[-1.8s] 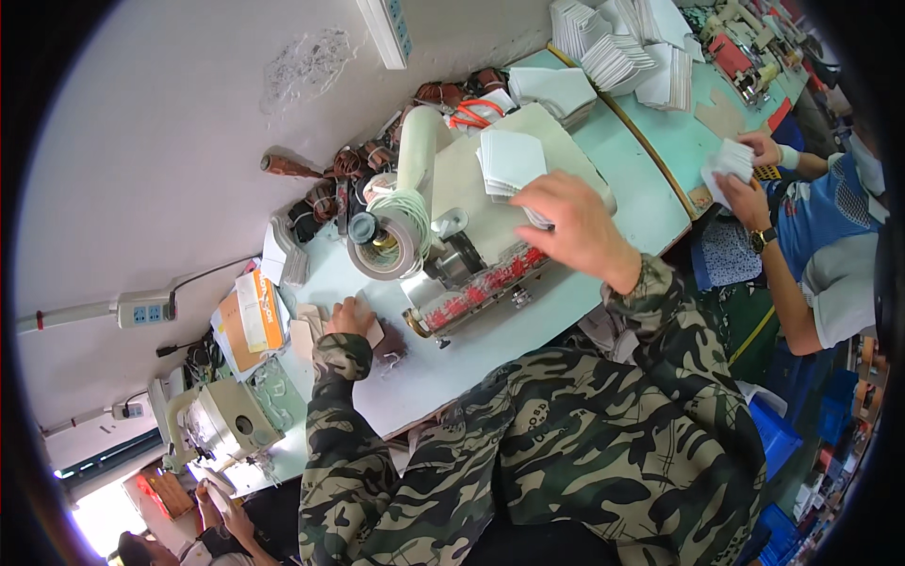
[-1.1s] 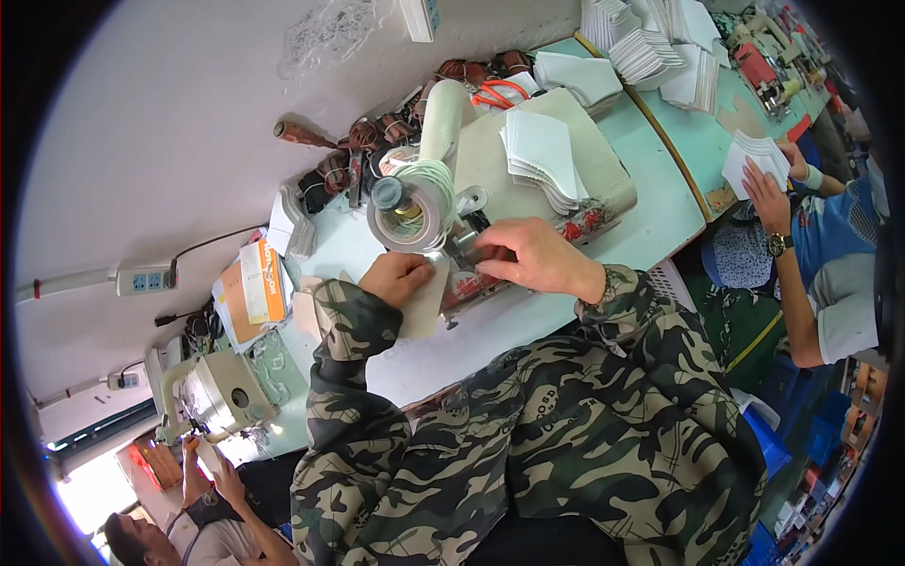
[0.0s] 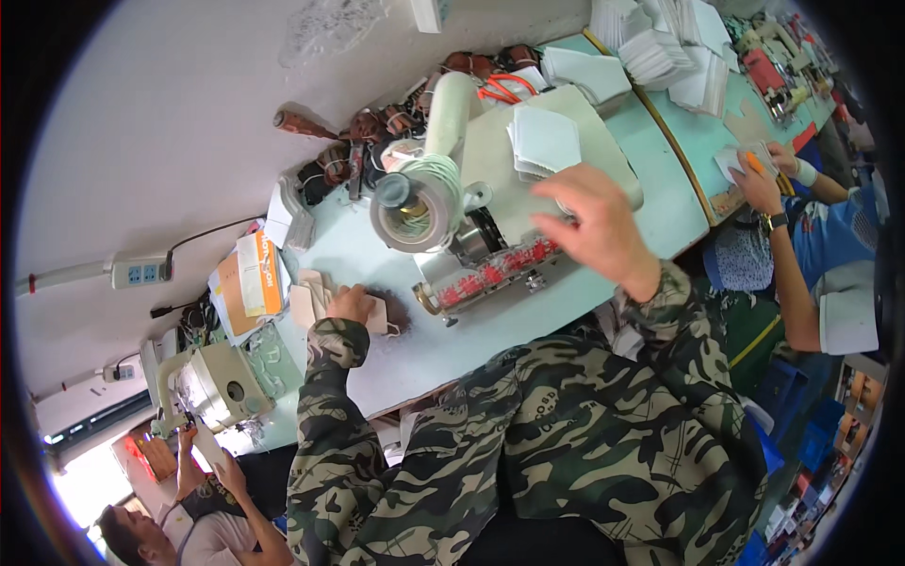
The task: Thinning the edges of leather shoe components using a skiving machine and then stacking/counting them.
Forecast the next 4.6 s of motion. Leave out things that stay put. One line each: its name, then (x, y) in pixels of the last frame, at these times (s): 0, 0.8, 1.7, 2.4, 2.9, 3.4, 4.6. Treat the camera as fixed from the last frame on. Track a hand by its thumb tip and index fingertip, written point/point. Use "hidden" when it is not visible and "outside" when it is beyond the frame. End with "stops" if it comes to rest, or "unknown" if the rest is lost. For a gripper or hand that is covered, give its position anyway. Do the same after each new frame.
stack of white-backed leather pieces: (544, 147) (544, 147) (544, 147) (559, 121) (586, 172) (654, 223) (657, 231)
stack of beige leather pieces: (310, 300) (310, 300) (310, 300) (310, 300) (310, 300) (310, 300) (333, 287)
leather shoe piece: (375, 314) (442, 334) (487, 269) hidden hidden hidden hidden
left hand: (372, 307)/(363, 290) (427, 346)/(441, 343) (451, 247)/(454, 242) (560, 271)/(561, 271) (566, 163)/(537, 127) (602, 274)/(602, 262) (341, 296)/(328, 296)
right hand: (543, 218)/(544, 192) (469, 328)/(470, 309) (509, 237)/(500, 209) (569, 151)/(571, 110) (570, 190)/(589, 145) (674, 214)/(697, 212) (334, 284)/(360, 278)

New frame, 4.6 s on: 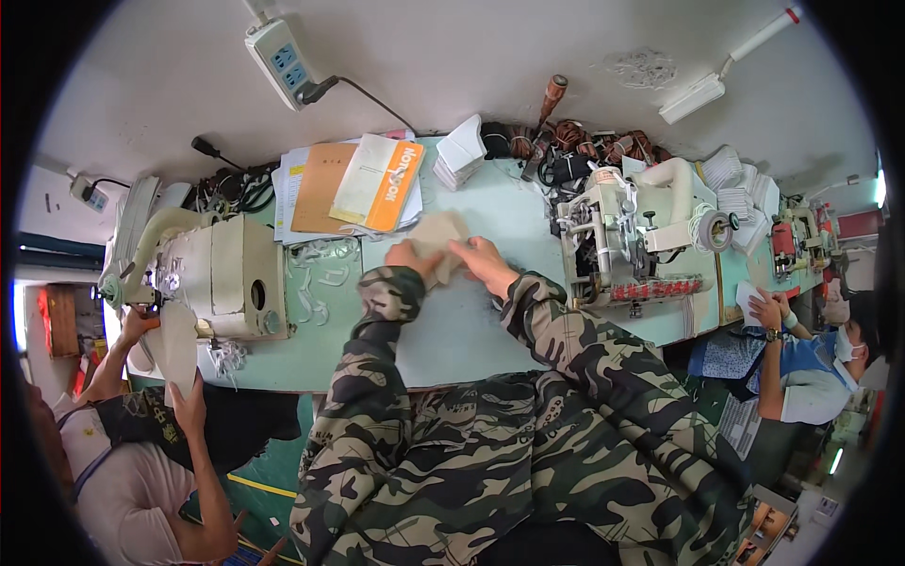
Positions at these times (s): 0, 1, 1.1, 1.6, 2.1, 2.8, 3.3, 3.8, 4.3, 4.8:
stack of beige leather pieces: (438, 243) (493, 293) (504, 295) (517, 311) (532, 328) (567, 309) (591, 293) (684, 285) stops
leather shoe piece: hidden hidden hidden hidden hidden hidden hidden (662, 278) (704, 254) (704, 254)
left hand: (441, 255)/(411, 249) (464, 314)/(459, 260) (474, 317)/(473, 265) (483, 327)/(476, 279) (485, 333)/(486, 294) (517, 294)/(511, 283) (509, 285)/(506, 283) (613, 257)/(604, 259) (520, 280)/(519, 272) (616, 265)/(608, 258)
right hand: (454, 241)/(465, 248) (488, 312)/(492, 274) (494, 310)/(503, 274) (502, 329)/(514, 293) (505, 343)/(532, 295) (541, 340)/(544, 323) (603, 322)/(599, 309) (642, 264)/(639, 255) (647, 295)/(648, 282) (645, 268)/(643, 259)

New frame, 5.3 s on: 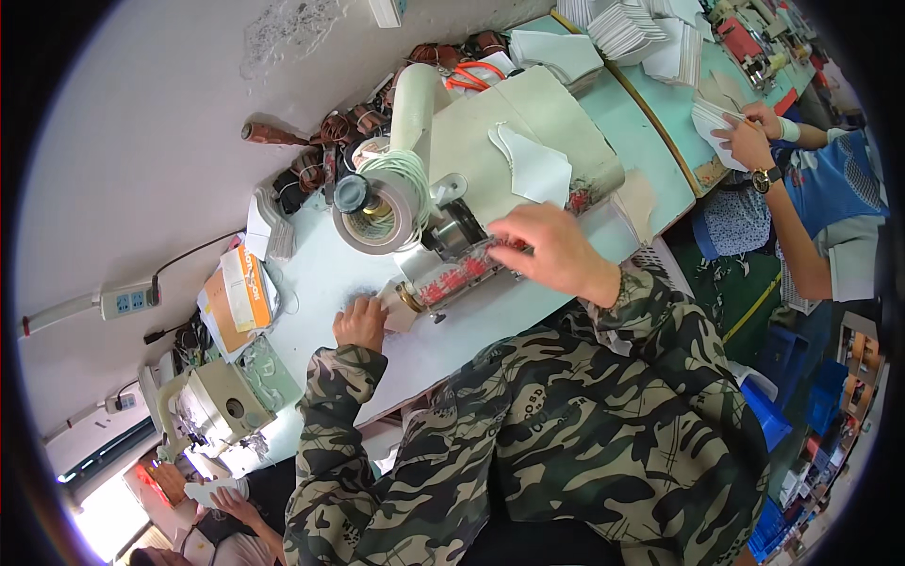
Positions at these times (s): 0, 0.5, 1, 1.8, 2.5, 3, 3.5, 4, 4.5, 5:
leather shoe piece: hidden (440, 284) (529, 156) (529, 156) hidden hidden hidden hidden hidden hidden
leather shoe piece: hidden hidden hidden (486, 244) (534, 155) (534, 155) (534, 155) hidden hidden hidden
leather shoe piece: hidden hidden hidden hidden hidden (390, 306) (464, 263) (533, 149) (545, 153) (545, 153)
round machine adjustment knob: (351, 192) (351, 192) (351, 192) (351, 192) (351, 192) (351, 192) (351, 192) (351, 192) (351, 192) (306, 207)
left hand: (382, 314)/(375, 307) (421, 264)/(420, 257) (392, 312)/(383, 303) (412, 253)/(409, 247) (397, 327)/(389, 313) (380, 323)/(374, 314) (425, 255)/(427, 241) (391, 309)/(389, 304) (388, 328)/(379, 316) (383, 325)/(377, 316)
right hand: (502, 256)/(500, 233) (456, 248)/(451, 228) (511, 213)/(510, 190) (489, 246)/(478, 233) (482, 248)/(477, 229) (479, 260)/(476, 241) (476, 236)/(469, 212) (529, 191)/(543, 131) (462, 277)/(458, 234) (322, 242)/(319, 207)

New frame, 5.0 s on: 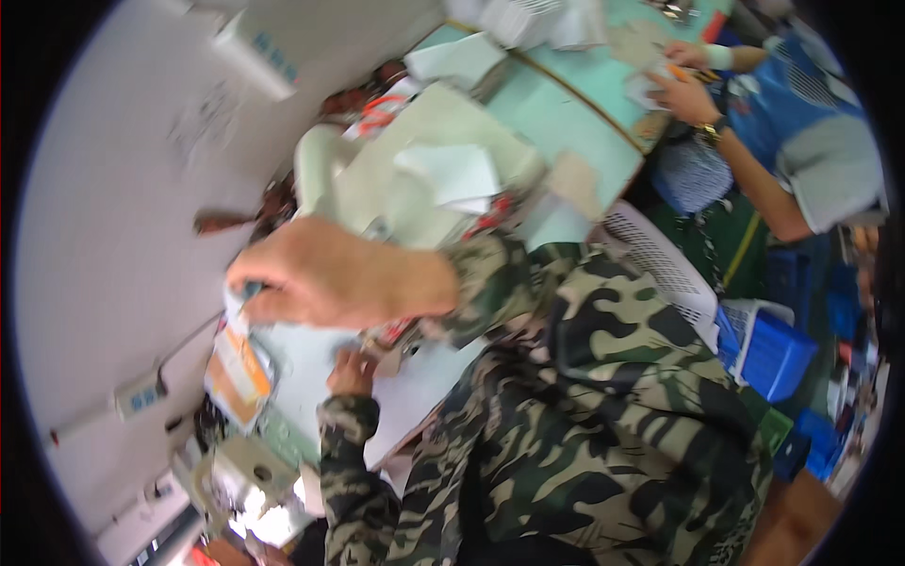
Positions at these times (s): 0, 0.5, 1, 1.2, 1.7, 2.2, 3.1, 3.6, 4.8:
leather shoe piece: hidden (396, 327) (418, 181) (463, 166) (463, 166) (463, 166) hidden hidden hidden
leather shoe piece: hidden hidden hidden hidden (391, 362) (413, 278) (456, 170) (456, 170) hidden
leather shoe piece: hidden hidden hidden hidden hidden hidden (388, 333) (395, 322) (438, 164)
round machine adjustment knob: (252, 290) (272, 274) stops
left hand: (373, 366)/(365, 359) (381, 305)/(384, 314) (349, 347)/(336, 343) (374, 347)/(360, 339) (391, 352)/(388, 345) (384, 297)/(383, 284) (372, 314)/(385, 315) (383, 304)/(376, 306) (371, 354)/(363, 345)
right hand: (259, 324)/(251, 294) (408, 279)/(409, 264) (440, 203)/(428, 187) (441, 242)/(435, 218) (412, 343)/(415, 329) (446, 273)/(430, 258) (415, 305)/(410, 282) (409, 280)/(405, 257) (447, 197)/(437, 140)

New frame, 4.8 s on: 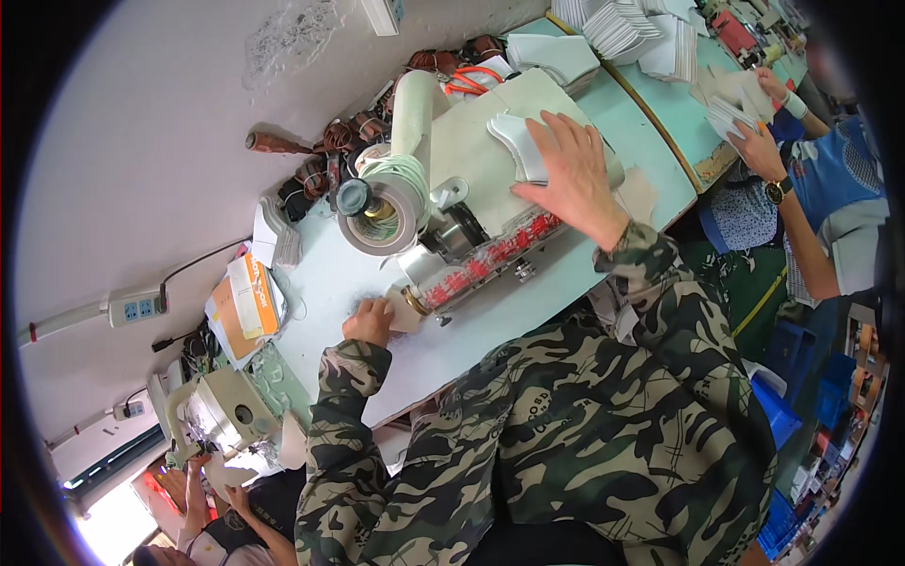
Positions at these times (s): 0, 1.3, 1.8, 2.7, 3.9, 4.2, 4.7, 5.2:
leather shoe piece: (526, 144) (550, 150) hidden hidden hidden hidden hidden hidden
leather shoe piece: hidden (473, 266) (553, 146) (553, 146) hidden hidden hidden hidden
leather shoe piece: hidden hidden hidden (471, 251) (562, 146) (562, 146) hidden hidden
leather shoe piece: hidden hidden hidden hidden (441, 346) (440, 295) (541, 139) (553, 151)
left hand: (393, 315)/(386, 304) (439, 249)/(437, 259) (399, 319)/(388, 311) (435, 252)/(435, 255) (425, 331)/(422, 327) (424, 273)/(424, 288) (388, 295)/(376, 290) (390, 322)/(385, 308)
right hand: (526, 178)/(535, 122) (481, 242)/(484, 224) (525, 210)/(526, 182) (492, 245)/(486, 229) (466, 315)/(459, 290) (481, 288)/(489, 276) (548, 187)/(546, 147) (494, 263)/(491, 221)

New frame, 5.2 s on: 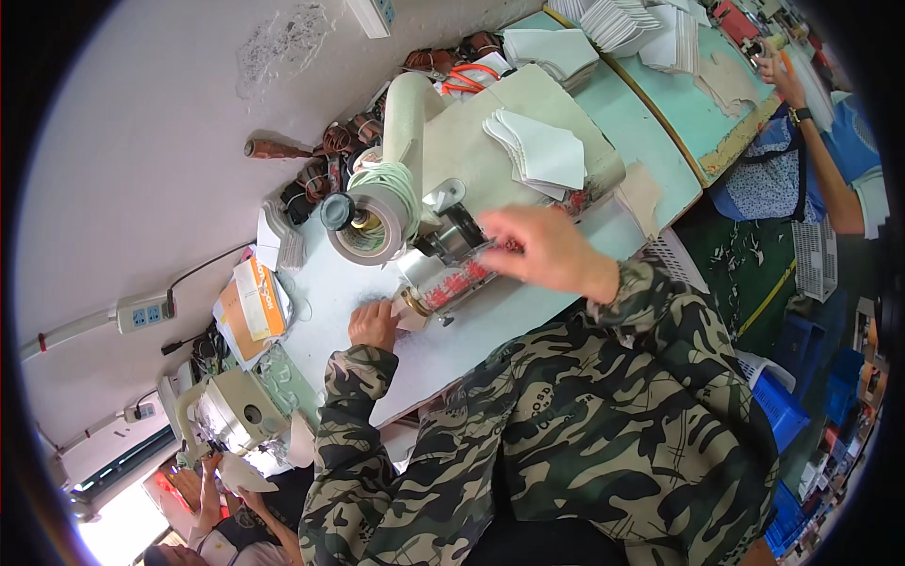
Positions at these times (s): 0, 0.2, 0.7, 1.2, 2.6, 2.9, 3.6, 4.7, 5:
leather shoe piece: hidden (404, 313) (443, 285) (528, 137) (547, 143) (547, 143) hidden hidden hidden
leather shoe piece: hidden hidden hidden hidden (481, 278) (483, 271) (536, 135) (533, 136) (539, 148)
leather shoe piece: hidden hidden hidden hidden hidden hidden (400, 295) (450, 292) (449, 278)
left hand: (395, 320)/(389, 308) (393, 321)/(384, 316) (420, 265)/(421, 270) (398, 316)/(384, 308) (396, 313)/(385, 296) (397, 312)/(383, 296) (394, 311)/(382, 295) (422, 279)/(424, 286) (423, 262)/(424, 249)
right hand: (491, 261)/(486, 220) (468, 309)/(460, 277) (480, 273)/(483, 261) (539, 179)/(537, 158) (493, 260)/(490, 247) (491, 249)/(491, 241) (533, 181)/(533, 148) (535, 133)/(543, 109) (470, 263)/(461, 235)

